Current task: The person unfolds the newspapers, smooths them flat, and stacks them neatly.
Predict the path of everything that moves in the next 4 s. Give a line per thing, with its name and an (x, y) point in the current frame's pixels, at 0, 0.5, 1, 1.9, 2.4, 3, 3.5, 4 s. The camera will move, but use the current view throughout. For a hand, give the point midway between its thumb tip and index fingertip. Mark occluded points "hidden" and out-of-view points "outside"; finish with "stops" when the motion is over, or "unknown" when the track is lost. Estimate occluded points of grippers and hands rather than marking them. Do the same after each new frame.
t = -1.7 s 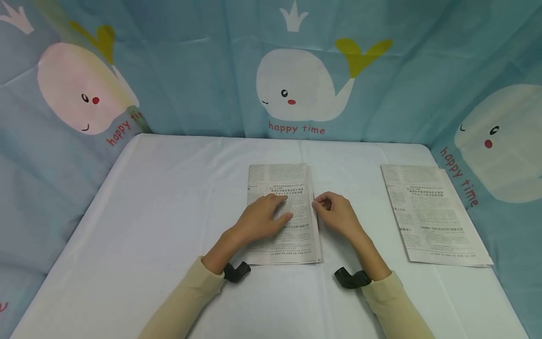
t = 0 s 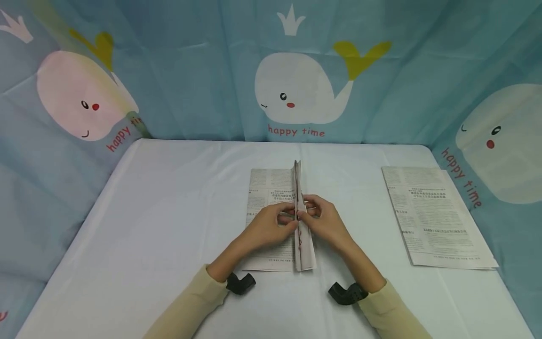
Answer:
printed newspaper: (281, 220) (283, 221) (279, 221) (283, 240) stops
left hand: (292, 215) (279, 214) (234, 210) (207, 235) (204, 234) (203, 239) (203, 238) (202, 232)
right hand: (294, 206) (300, 207) (320, 214) (349, 231) (352, 233) stops

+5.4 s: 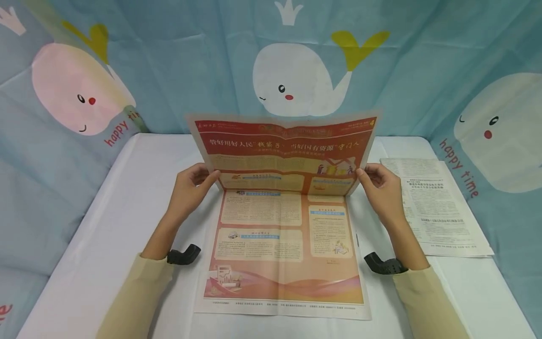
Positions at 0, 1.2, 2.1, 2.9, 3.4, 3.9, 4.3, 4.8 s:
printed newspaper: (284, 209) (285, 206) (286, 217) (287, 217) (287, 218) stops
left hand: (212, 171) (216, 180) (217, 195) (217, 197) (215, 199) (218, 201) (219, 210) (219, 202)
right hand: (355, 170) (345, 178) (346, 185) (345, 185) (318, 186) (266, 196) (228, 204) (217, 204)

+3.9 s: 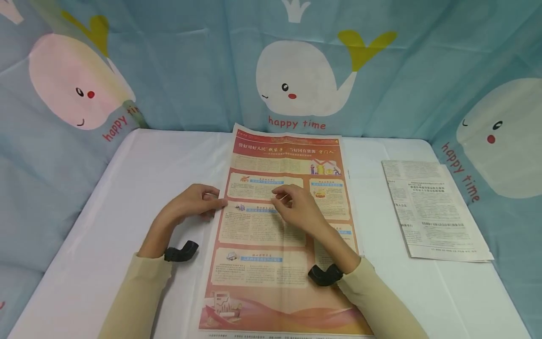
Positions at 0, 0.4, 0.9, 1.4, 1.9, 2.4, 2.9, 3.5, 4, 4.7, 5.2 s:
printed newspaper: (287, 224) (287, 224) (287, 223) (288, 223) (290, 223) (281, 224) (272, 224) (271, 226) (266, 223) (253, 222) (255, 221)
left hand: (218, 201) (219, 210) (219, 202) (223, 205) (223, 206) (220, 206) (199, 202) (160, 198) (129, 196) (108, 200) (106, 202)
right hand: (267, 197) (228, 205) (217, 204) (218, 207) (229, 205) (258, 191) (318, 186) (374, 185) (396, 192) (391, 209) (392, 208)

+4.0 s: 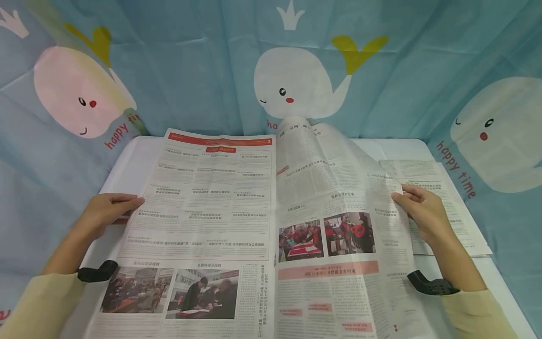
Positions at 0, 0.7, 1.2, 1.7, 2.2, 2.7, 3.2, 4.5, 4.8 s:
printed newspaper: (267, 224) (253, 223) (256, 223) (256, 220) (256, 225) stops
left hand: (130, 201) (109, 206) (107, 207) (109, 207) (109, 207) (118, 195) (172, 192) (223, 189) (225, 190)
right hand: (393, 190) (389, 207) (391, 206) (389, 207) (391, 206) (400, 199) (435, 186) (464, 210) (460, 209)

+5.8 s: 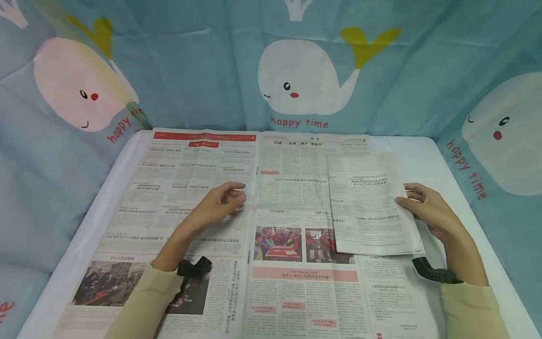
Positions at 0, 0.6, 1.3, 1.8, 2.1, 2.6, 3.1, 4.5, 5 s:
printed newspaper: (373, 203) (338, 203) (315, 209) (302, 220) (300, 225) (302, 227) (300, 225) (312, 236) (319, 244)
left hand: (238, 194) (263, 192) (290, 206) (305, 211) (304, 212) (297, 216) (264, 209) (232, 226) (237, 232)
right hand: (396, 193) (361, 191) (333, 198) (310, 207) (305, 210) (310, 212) (332, 212) (379, 231) (386, 235)

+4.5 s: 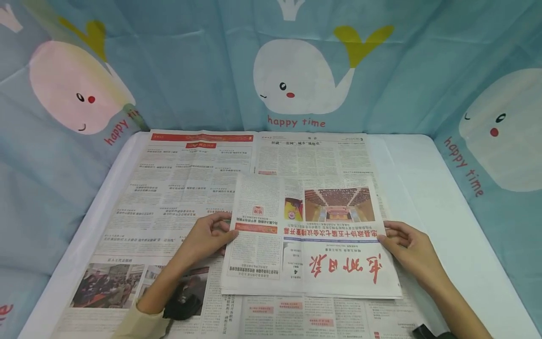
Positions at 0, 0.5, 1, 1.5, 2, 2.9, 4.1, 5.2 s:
printed newspaper: (308, 235) (316, 244) (317, 246) (316, 246) (316, 248) (320, 250) (317, 205) (314, 222)
left hand: (229, 226) (235, 233) (232, 233) (235, 239) (232, 236) (228, 226) (239, 179) (245, 192)
right hand: (376, 230) (383, 234) (389, 235) (385, 240) (384, 239) (388, 232) (385, 174) (376, 183)

